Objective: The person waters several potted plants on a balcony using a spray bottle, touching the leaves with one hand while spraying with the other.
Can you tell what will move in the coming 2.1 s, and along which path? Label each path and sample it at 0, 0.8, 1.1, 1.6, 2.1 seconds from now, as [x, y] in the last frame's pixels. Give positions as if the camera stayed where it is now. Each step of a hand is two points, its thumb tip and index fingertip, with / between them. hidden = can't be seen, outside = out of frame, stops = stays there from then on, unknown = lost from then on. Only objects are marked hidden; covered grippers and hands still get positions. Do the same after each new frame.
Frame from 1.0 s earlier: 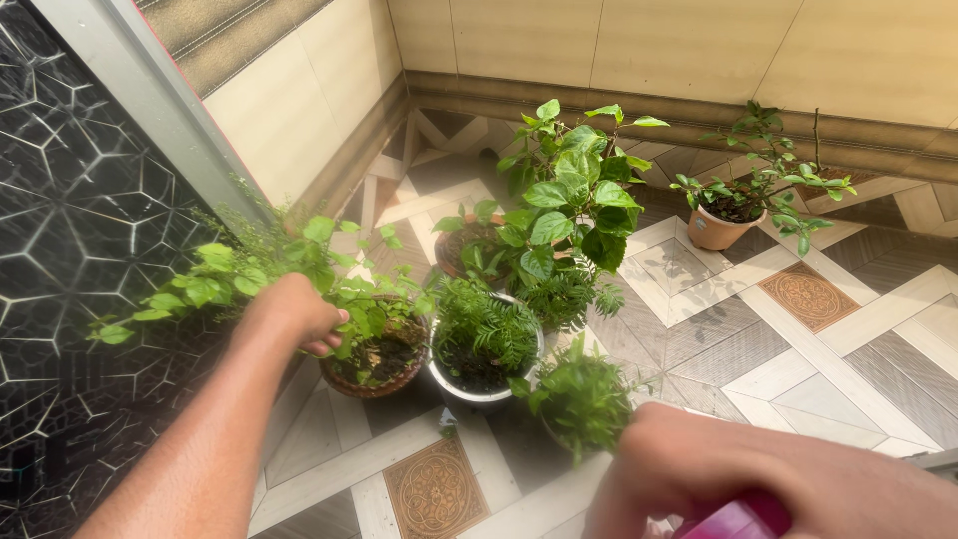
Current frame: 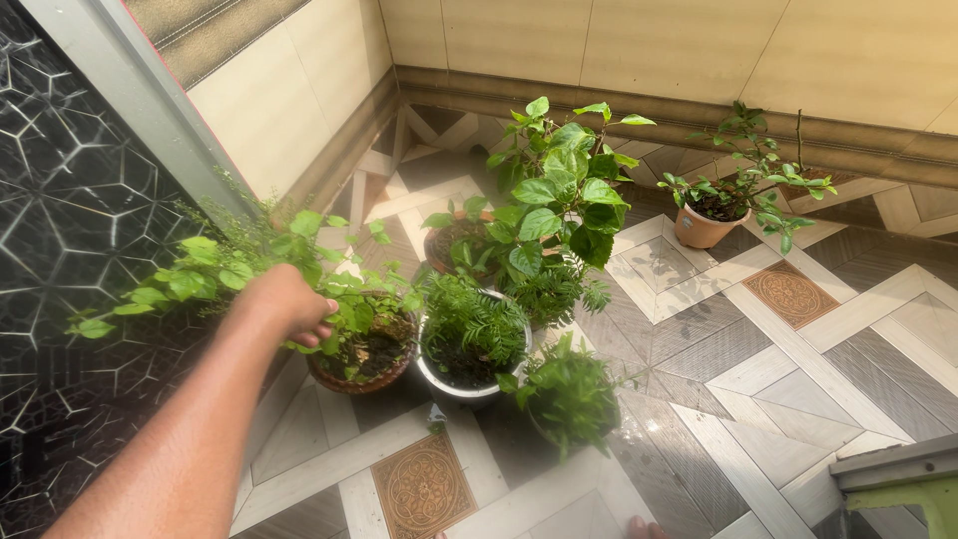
pink spray bottle: hidden [820, 447] [866, 364] [875, 362] [858, 371]
right hand: [515, 504]/[544, 509] [623, 329]/[652, 382] [769, 195]/[738, 258] [782, 202]/[752, 263] [742, 218]/[722, 280]

